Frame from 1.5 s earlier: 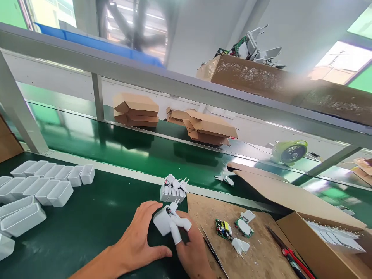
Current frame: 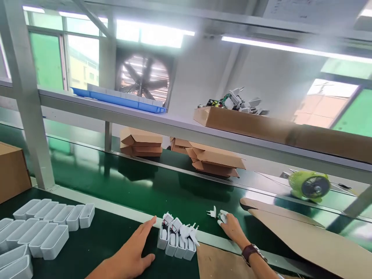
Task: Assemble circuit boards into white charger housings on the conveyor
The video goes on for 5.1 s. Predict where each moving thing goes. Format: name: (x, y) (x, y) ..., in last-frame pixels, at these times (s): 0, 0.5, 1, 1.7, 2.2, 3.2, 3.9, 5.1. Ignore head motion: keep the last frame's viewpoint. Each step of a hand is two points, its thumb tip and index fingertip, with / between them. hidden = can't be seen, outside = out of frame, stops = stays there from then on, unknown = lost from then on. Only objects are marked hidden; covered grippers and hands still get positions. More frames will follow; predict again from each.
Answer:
white charger housing: (87, 215) (100, 220) outside outside outside outside outside outside
circuit board with white plug cap: (221, 218) outside outside outside outside outside outside hidden
left hand: (150, 252)/(156, 216) (107, 224)/(100, 232) outside outside/(150, 260) outside/(145, 253) outside/(152, 255) outside/(152, 253) (166, 267)/(160, 272)
right hand: (216, 209)/(219, 208) outside/(227, 269) outside outside outside/(178, 271) outside/(167, 278) outside/(165, 271) outside

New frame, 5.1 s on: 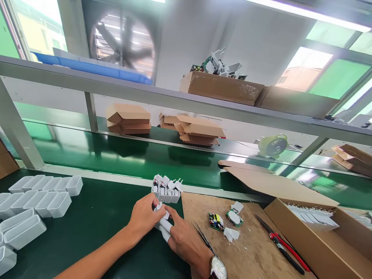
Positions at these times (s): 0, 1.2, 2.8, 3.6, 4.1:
white charger housing: (161, 218) (170, 218) hidden (166, 230) (166, 222)
left hand: (161, 207)/(156, 210) (143, 197)/(145, 204) (168, 240)/(158, 199) (166, 243)/(163, 205) (162, 232)/(161, 203)
right hand: (172, 231)/(160, 224) (175, 222)/(167, 214) unknown

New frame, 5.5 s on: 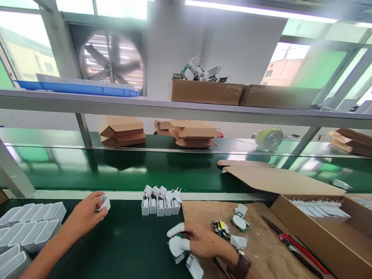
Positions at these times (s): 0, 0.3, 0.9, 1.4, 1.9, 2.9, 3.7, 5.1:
white charger housing: hidden (145, 238) (140, 240) (141, 234) (144, 230) (148, 233) stops
circuit board with white plug cap: (178, 246) (172, 253) (151, 243) (155, 229) (160, 217) (157, 219) (155, 213) (151, 222)
right hand: (174, 243)/(170, 239) (173, 263)/(171, 236) (163, 261)/(160, 233) (170, 247)/(164, 227) (165, 242)/(164, 218) (169, 255)/(161, 222) (169, 250)/(163, 214) (168, 255)/(158, 228)

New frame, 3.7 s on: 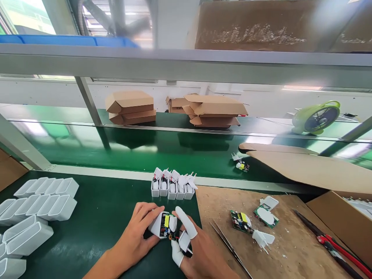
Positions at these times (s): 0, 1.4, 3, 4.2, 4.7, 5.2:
white charger housing: (157, 225) (160, 228) (171, 230) (174, 226) (173, 220) (174, 222)
circuit board with white plug cap: (242, 166) (242, 166) (250, 232) (250, 210) stops
left hand: (158, 228)/(165, 209) (161, 232)/(166, 215) (166, 236)/(167, 233) (137, 198)/(141, 213) (147, 205)/(150, 221) (166, 239)/(164, 206)
right hand: (182, 241)/(177, 205) (181, 246)/(171, 220) (239, 229)/(230, 213) (181, 232)/(170, 221) (179, 228)/(168, 219) (183, 231)/(170, 222)

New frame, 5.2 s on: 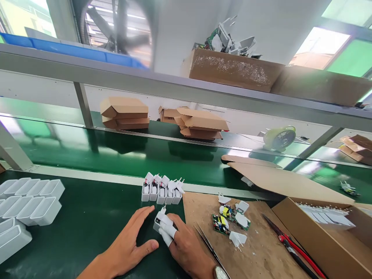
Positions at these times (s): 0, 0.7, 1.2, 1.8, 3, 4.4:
white charger housing: (162, 223) (155, 231) (163, 219) (171, 220) (129, 249) (104, 155)
left hand: (154, 239)/(154, 208) (165, 244)/(153, 207) (165, 264)/(156, 207) (145, 210)/(150, 212) (159, 242)/(157, 213) (139, 204)/(132, 182)
right hand: (170, 231)/(159, 223) (172, 220)/(164, 216) (177, 240)/(162, 225) (177, 230)/(165, 219) (161, 228)/(159, 218) unknown

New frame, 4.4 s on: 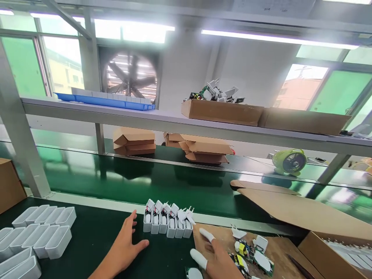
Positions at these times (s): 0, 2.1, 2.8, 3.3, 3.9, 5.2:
white charger housing: (59, 242) (159, 263) (150, 248) (147, 248) (151, 253) (150, 255)
circuit board with white plug cap: (194, 274) (194, 274) (169, 271) (171, 258) (166, 248) (159, 251)
left hand: (144, 237)/(137, 212) (159, 271)/(158, 244) (150, 262)/(154, 231) (145, 265)/(151, 227) stops

